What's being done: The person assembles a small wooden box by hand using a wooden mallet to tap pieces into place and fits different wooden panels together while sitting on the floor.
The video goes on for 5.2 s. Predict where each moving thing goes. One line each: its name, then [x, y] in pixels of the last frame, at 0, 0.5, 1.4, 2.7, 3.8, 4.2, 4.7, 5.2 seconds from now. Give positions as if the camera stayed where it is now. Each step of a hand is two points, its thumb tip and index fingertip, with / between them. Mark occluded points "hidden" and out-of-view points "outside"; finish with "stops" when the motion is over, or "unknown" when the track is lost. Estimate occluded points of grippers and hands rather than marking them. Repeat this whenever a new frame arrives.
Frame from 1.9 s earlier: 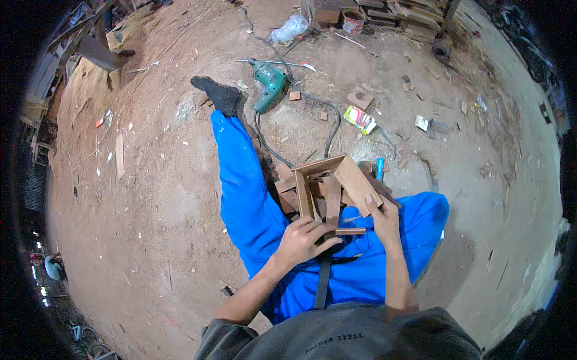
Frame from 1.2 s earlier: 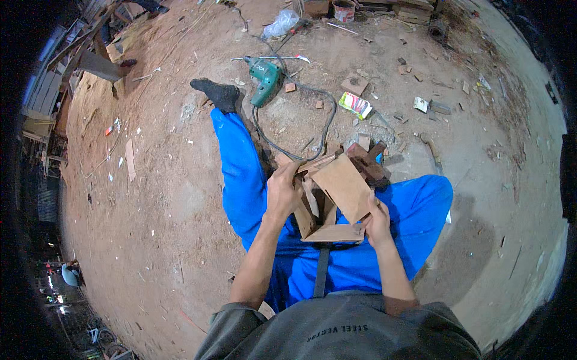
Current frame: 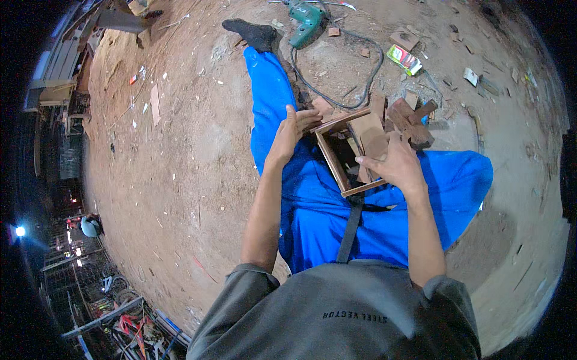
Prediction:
wooden box frame of joined panels: [347, 155] [353, 156] [363, 152] [361, 153] [370, 148] [369, 145] [359, 140] [353, 139]
yellow varnished wooden panel: [371, 137] [375, 146] [398, 135] [394, 133] [404, 134] [402, 128] [397, 117] [392, 121]
left hand: [291, 104]/[319, 111] [275, 103]/[315, 100] [334, 127]/[333, 120] [305, 101]/[332, 110] [365, 138]/[331, 108] [360, 137]/[331, 108] [344, 139]/[325, 103] [331, 140]/[320, 103]
right hand: [364, 160]/[392, 141] [372, 151]/[382, 142] [415, 125]/[393, 130] [403, 136]/[407, 139] [417, 132]/[418, 139] [416, 128]/[416, 133] [403, 130]/[404, 124] [396, 137]/[398, 120]

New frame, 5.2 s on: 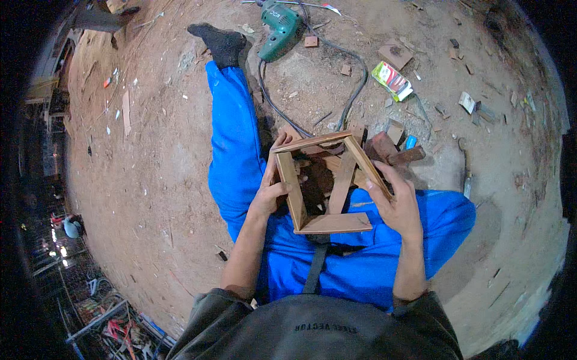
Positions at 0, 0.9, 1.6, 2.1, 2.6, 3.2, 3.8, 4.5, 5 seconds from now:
wooden box frame of joined panels: [320, 186] [335, 225] [332, 268] [331, 256] [336, 246] [334, 256] [312, 263] [302, 240] [305, 231]
yellow varnished wooden panel: [368, 167] [379, 199] [369, 259] [370, 264] [377, 256] [368, 271] [361, 286] [344, 280] [334, 282]
left hand: [293, 188]/[286, 135] [265, 224]/[265, 148] [321, 249]/[334, 194] [333, 272]/[343, 214] [338, 260]/[335, 206] [335, 274]/[355, 228] [325, 271]/[320, 223] [317, 252]/[314, 193] [321, 249]/[323, 181]
right hand: [370, 188]/[375, 165] [386, 227]/[387, 201] [388, 292]/[374, 277] [375, 295]/[388, 254] [370, 279]/[402, 241] [362, 310]/[395, 251] [369, 310]/[391, 275] [358, 293]/[362, 284] [352, 309]/[340, 311]

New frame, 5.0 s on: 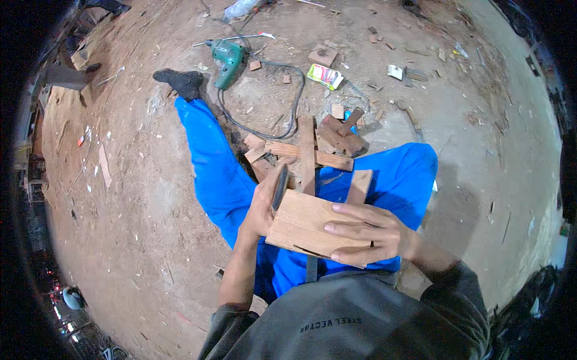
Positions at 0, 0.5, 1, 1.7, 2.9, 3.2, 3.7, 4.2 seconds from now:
wooden mallet: [343, 134] [343, 134] [343, 134] [343, 134] [333, 107] [356, 90] [342, 102] [359, 145]
wooden box frame of joined panels: [281, 193] [286, 197] [300, 198] [284, 163] [261, 137] [256, 141] [256, 146] [265, 163]
yellow varnished wooden panel: [320, 228] [328, 223] [338, 220] [317, 171] hidden hidden hidden [301, 162]
left hand: [301, 211]/[287, 158] [301, 213]/[295, 158] [307, 218]/[303, 160] [280, 192]/[262, 136] [255, 164]/[239, 118] [256, 167]/[236, 121] [256, 172]/[238, 129] [290, 204]/[278, 169]
right hand: [349, 254]/[335, 251] [369, 239]/[339, 197] [363, 232]/[357, 205] [360, 166]/[358, 140] [340, 143]/[342, 135] [354, 137]/[354, 138] [349, 136]/[349, 146] [366, 169]/[363, 178]

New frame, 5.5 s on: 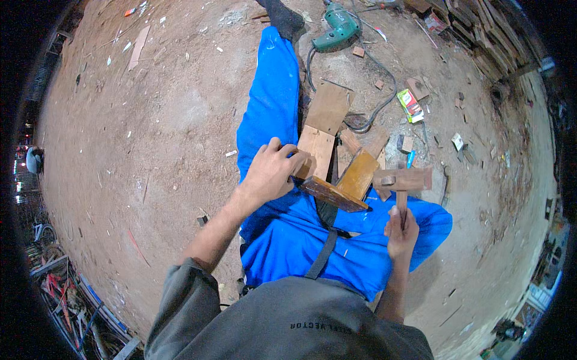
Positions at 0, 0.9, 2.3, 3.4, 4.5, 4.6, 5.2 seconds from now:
wooden mallet: [402, 184] [402, 196] [440, 212] [463, 103] [446, 184] [471, 204] [434, 122]
wooden box frame of joined panels: [325, 157] [338, 161] [451, 116] [354, 119] [363, 124] [349, 120] [346, 118]
yellow varnished wooden panel: [358, 175] [351, 175] [432, 120] [374, 90] [398, 108] [390, 104] [372, 92]
brown varnished wooden panel: hidden hidden [455, 168] [393, 123] [380, 134] [378, 129] [377, 125]
left hand: [287, 176]/[303, 155] [333, 141]/[323, 117] [434, 89]/[445, 57] [341, 115]/[343, 106] [355, 130]/[354, 124] [347, 127]/[344, 125] [348, 128]/[339, 130]
right hand: [396, 209]/[392, 216] [391, 220]/[391, 228] [432, 236]/[423, 236] [449, 132]/[445, 138] [446, 197]/[433, 202] [467, 207]/[456, 206] [427, 126]/[422, 128]

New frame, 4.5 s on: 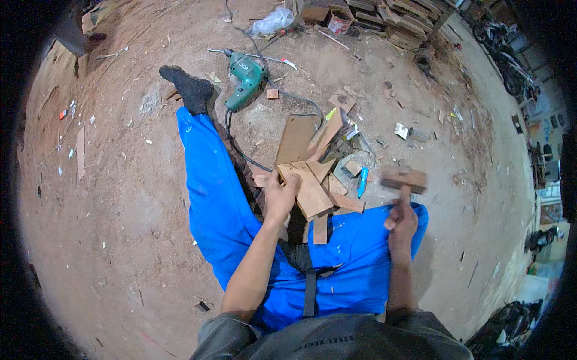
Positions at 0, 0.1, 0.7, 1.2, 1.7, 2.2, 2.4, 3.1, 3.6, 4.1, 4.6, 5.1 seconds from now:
wooden mallet: [404, 183] [436, 189] [366, 136] [357, 141] [361, 176] [362, 183] [363, 184] [441, 148] [422, 154] [415, 171] [373, 185] [365, 164]
wooden box frame of joined panels: [301, 166] [287, 167] [284, 166] [282, 155] [272, 123] stops
yellow varnished wooden panel: [329, 133] [321, 132] [299, 129] [311, 126] [301, 126] [301, 126] [306, 133] [350, 168] [347, 169] [340, 166] [330, 155] [327, 158]
brown varnished wooden panel: [320, 169] [317, 165] [315, 160] [313, 163] [314, 164] [314, 164] [303, 176] [335, 203] [331, 206] [324, 201] [318, 193] [316, 193]
left hand: [296, 176]/[293, 171] [288, 176]/[285, 174] [289, 176]/[282, 180] [276, 166]/[269, 162] [302, 178]/[288, 161] [305, 191]/[277, 170] [300, 192]/[272, 167] [340, 231]/[343, 191] [336, 235]/[339, 199] [329, 228]/[321, 191] [323, 214]/[305, 172] [323, 216]/[306, 177]
right hand: [408, 197]/[398, 207] [433, 195]/[421, 200] [360, 145]/[356, 149] [349, 169]/[348, 170] [357, 197]/[352, 204] [357, 206]/[352, 211] [357, 207]/[352, 212] [422, 180]/[410, 180] [407, 186]/[402, 185] [390, 198]/[385, 197] [361, 200]/[363, 194] [363, 192]/[364, 192]

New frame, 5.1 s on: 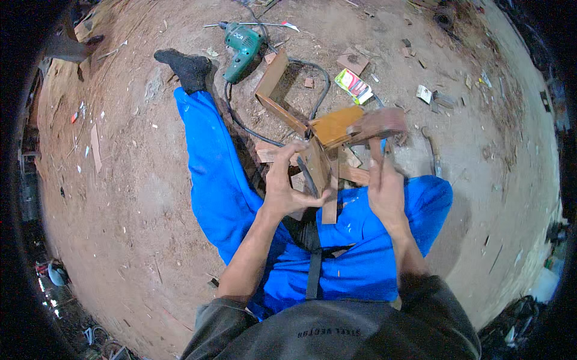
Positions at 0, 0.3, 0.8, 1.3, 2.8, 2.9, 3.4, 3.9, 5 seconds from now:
wooden mallet: [377, 131] [367, 129] [371, 144] [416, 170] [387, 160] [390, 160] [379, 159] [378, 156] [499, 203]
yellow varnished wooden panel: [336, 125] [336, 121] [338, 125] [343, 140] [343, 140] [343, 140] [343, 140] [343, 140] hidden
brown varnished wooden panel: [315, 168] [316, 167] [308, 162] [300, 146] [309, 163] [306, 151] [309, 169] [314, 162] [331, 136]
left hand: [328, 192]/[306, 149] [330, 189]/[308, 145] [326, 178]/[298, 136] [253, 133]/[264, 129] [255, 132]/[275, 131] [255, 121]/[274, 125] [311, 169]/[282, 150] [318, 157]/[306, 144] [378, 77]/[354, 100]
right hand: [375, 164]/[377, 164] [368, 160]/[372, 165] [371, 174]/[367, 180] [408, 197]/[399, 203] [376, 189]/[376, 197] [377, 186]/[378, 196] [360, 188]/[370, 191] [366, 187]/[371, 184] [468, 239]/[457, 237]

